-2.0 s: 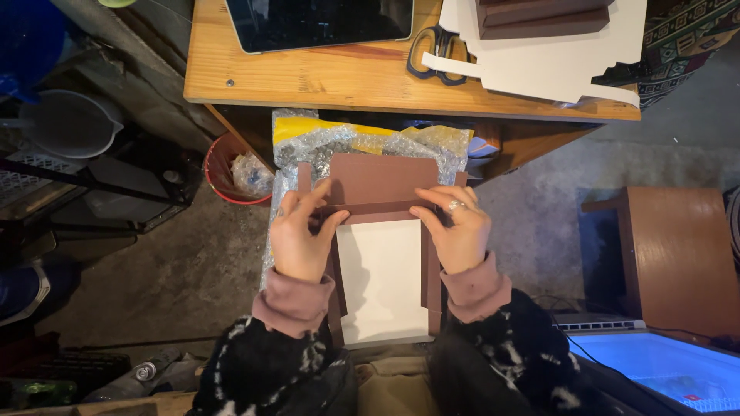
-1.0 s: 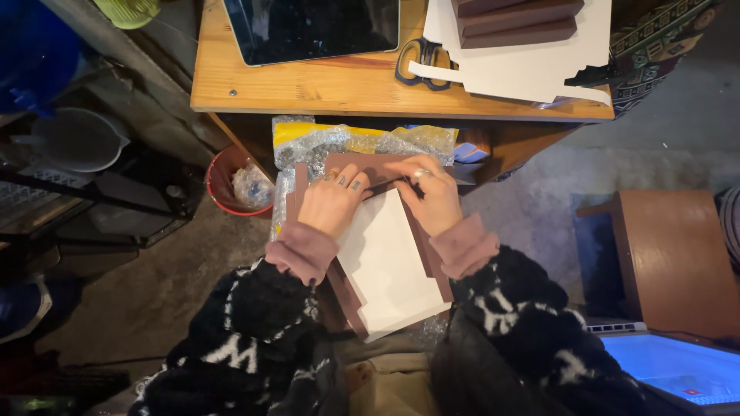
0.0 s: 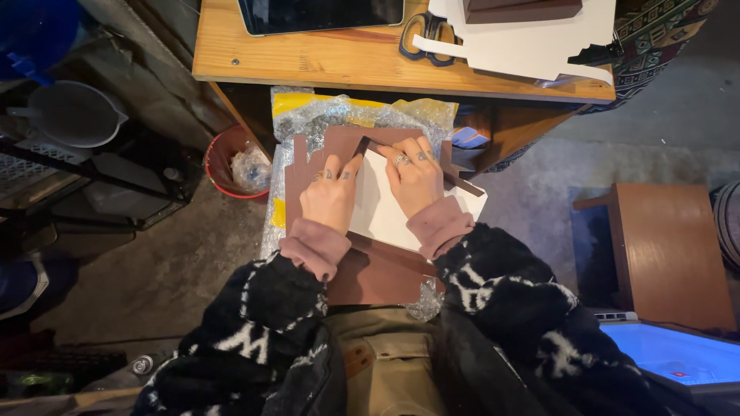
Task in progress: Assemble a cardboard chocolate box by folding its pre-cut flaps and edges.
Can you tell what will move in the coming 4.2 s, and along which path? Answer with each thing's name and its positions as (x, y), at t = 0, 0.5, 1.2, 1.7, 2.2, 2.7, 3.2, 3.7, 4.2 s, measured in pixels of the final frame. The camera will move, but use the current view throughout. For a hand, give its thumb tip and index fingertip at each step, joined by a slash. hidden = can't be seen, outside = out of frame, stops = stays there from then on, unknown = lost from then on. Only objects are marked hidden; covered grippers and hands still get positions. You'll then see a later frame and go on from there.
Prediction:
brown cardboard box tray with white inside: (393, 208) (392, 208) (393, 207) (394, 205) (393, 216) (380, 215) (369, 221) (360, 223) (361, 224)
left hand: (347, 172)/(355, 158) (369, 160)/(355, 160) (359, 156)/(355, 158) (362, 160)/(362, 156) (364, 158)/(371, 155) (366, 161)/(343, 122) (339, 167)/(330, 164) (340, 167)/(327, 168) (346, 166)/(336, 162)
right hand: (388, 153)/(379, 150) (378, 155)/(382, 152) (385, 144)/(380, 148) (389, 143)/(382, 139) (392, 156)/(389, 144) (432, 166)/(433, 156) (405, 164)/(413, 158) (355, 148)/(368, 156) (350, 155)/(355, 154)

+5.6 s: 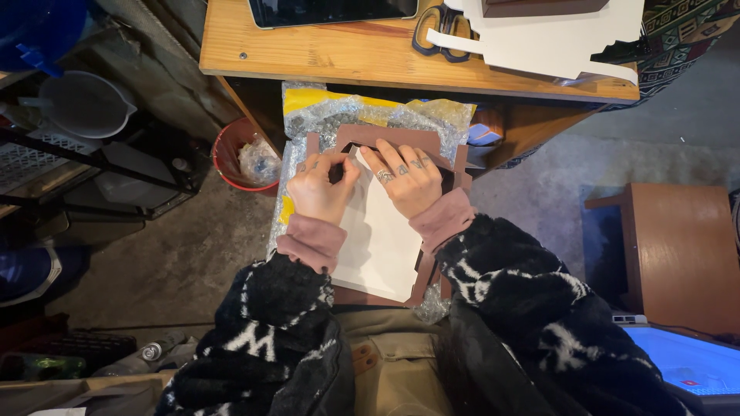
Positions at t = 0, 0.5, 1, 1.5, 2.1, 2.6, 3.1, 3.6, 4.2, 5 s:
brown cardboard box tray with white inside: (377, 225) (378, 225) (409, 232) (373, 161) (397, 216) (396, 217) (401, 220) (402, 216) (401, 218) (403, 226)
left hand: (345, 160)/(344, 161) (353, 165)/(355, 160) (400, 183)/(373, 163) (328, 194)/(303, 159) (343, 221)/(335, 190) (345, 201)/(339, 181) (342, 206)/(359, 189) (359, 185)/(362, 182) (360, 188)/(341, 172) (365, 193)/(354, 187)
right hand: (375, 154)/(363, 147) (383, 155)/(373, 153) (425, 153)/(417, 150) (456, 203)/(456, 208) (452, 206)/(451, 198) (455, 200)/(458, 175) (456, 203)/(447, 189) (448, 191)/(444, 184) (448, 189)/(444, 181) (446, 195)/(442, 191)

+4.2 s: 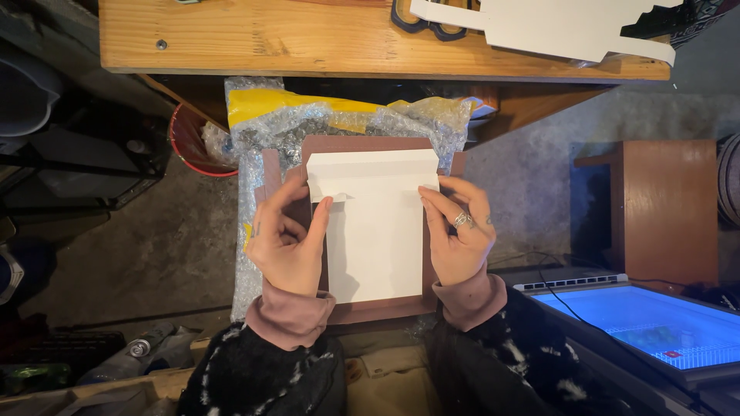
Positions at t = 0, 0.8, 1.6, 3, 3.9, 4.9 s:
brown cardboard box tray with white inside: (373, 235) (376, 245) (375, 263) (378, 274) stops
left hand: (323, 200)/(297, 185) (329, 208)/(316, 201) (330, 232)/(312, 226) (325, 235)/(314, 232) (325, 235)/(325, 234) (322, 234)/(324, 226)
right hand: (427, 196)/(422, 189) (425, 204)/(420, 202) (420, 218)/(418, 215) (425, 223)/(425, 221) (431, 230)/(448, 224) (429, 224)/(437, 206)

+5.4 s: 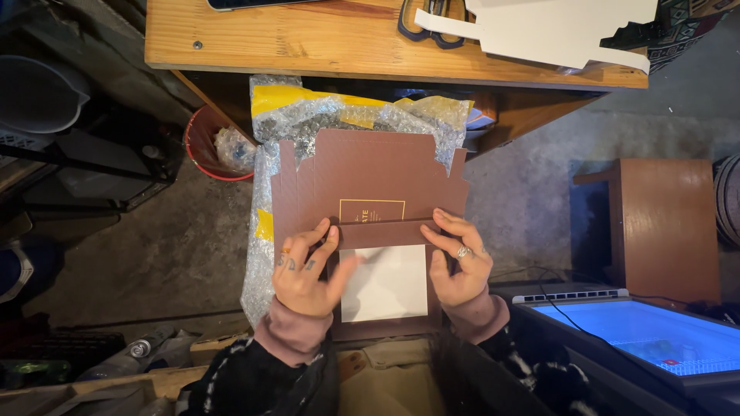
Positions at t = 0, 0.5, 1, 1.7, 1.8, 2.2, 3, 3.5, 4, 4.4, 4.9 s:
brown cardboard box tray with white inside: (384, 278) (383, 278) (383, 277) (383, 229) (385, 227) (381, 223) (378, 224) stops
left hand: (358, 248)/(337, 236) (353, 224)/(346, 221) (352, 218)/(349, 223) (351, 186)/(341, 190) (350, 184)/(336, 190) (356, 176)/(345, 174) (354, 172)/(344, 177) (345, 172)/(344, 178) (344, 170)/(342, 179) (337, 173)/(339, 180) (337, 174)/(342, 176)
right hand: (431, 239)/(424, 231) (411, 224)/(413, 216) (417, 218)/(416, 219) (427, 199)/(427, 173) (416, 188)/(412, 177) (376, 170)/(383, 169) (371, 166)/(382, 170) (370, 163)/(379, 165) (362, 169)/(371, 163) (379, 166)/(369, 162) (381, 171)/(368, 165)

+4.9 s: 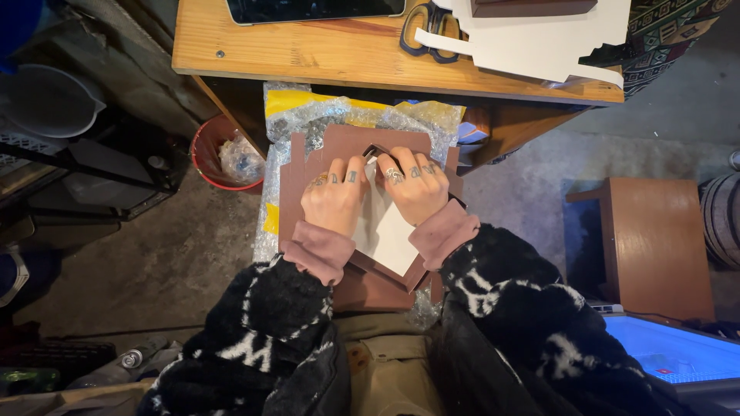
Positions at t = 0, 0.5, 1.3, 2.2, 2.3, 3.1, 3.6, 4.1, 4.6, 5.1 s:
brown cardboard box tray with white inside: (387, 216) (388, 216) (389, 217) (366, 246) (364, 251) (368, 247) (362, 228) (361, 231) stops
left hand: (353, 165)/(357, 168) (360, 165)/(362, 161) (353, 164)/(362, 166) (331, 196)/(328, 190) (324, 195)/(328, 189) (328, 195)/(328, 188) (337, 182)/(346, 176) (356, 181)/(349, 182) (355, 173)/(355, 178) (347, 177)/(354, 185)
right hand: (394, 162)/(382, 158) (386, 161)/(385, 156) (378, 157)/(385, 157) (406, 196)/(409, 197) (405, 199)/(407, 200) (342, 189)/(352, 191) (369, 164)/(376, 172) (367, 178)/(374, 179) (373, 176)/(375, 181) (375, 175)/(375, 179)

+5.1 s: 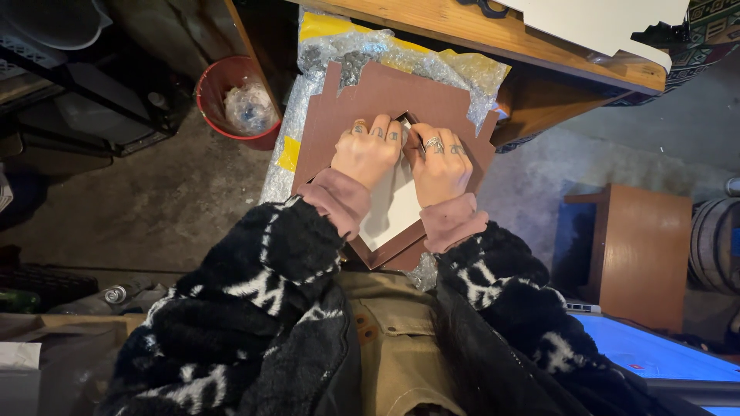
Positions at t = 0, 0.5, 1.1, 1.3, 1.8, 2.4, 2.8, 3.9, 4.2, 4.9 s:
brown cardboard box tray with white inside: (388, 190) (391, 187) (388, 186) (389, 186) (390, 184) (409, 182) (405, 186) (410, 183) stops
left hand: (384, 127)/(387, 138) (386, 123)/(390, 129) (385, 115)/(383, 123) (383, 114)/(384, 124) (393, 117)/(393, 122) (369, 137)/(357, 105) (375, 138)/(371, 137) (380, 130)/(381, 131) (380, 131)/(380, 130) (381, 126)/(388, 118)
right hand: (415, 127)/(414, 132) (419, 127)/(412, 125) (415, 126)/(411, 128) (414, 134)/(406, 127) (419, 151)/(405, 125) (466, 128)/(453, 121) (414, 125)/(417, 127) (407, 126)/(413, 129) (407, 124)/(406, 120) (403, 124)/(401, 121)

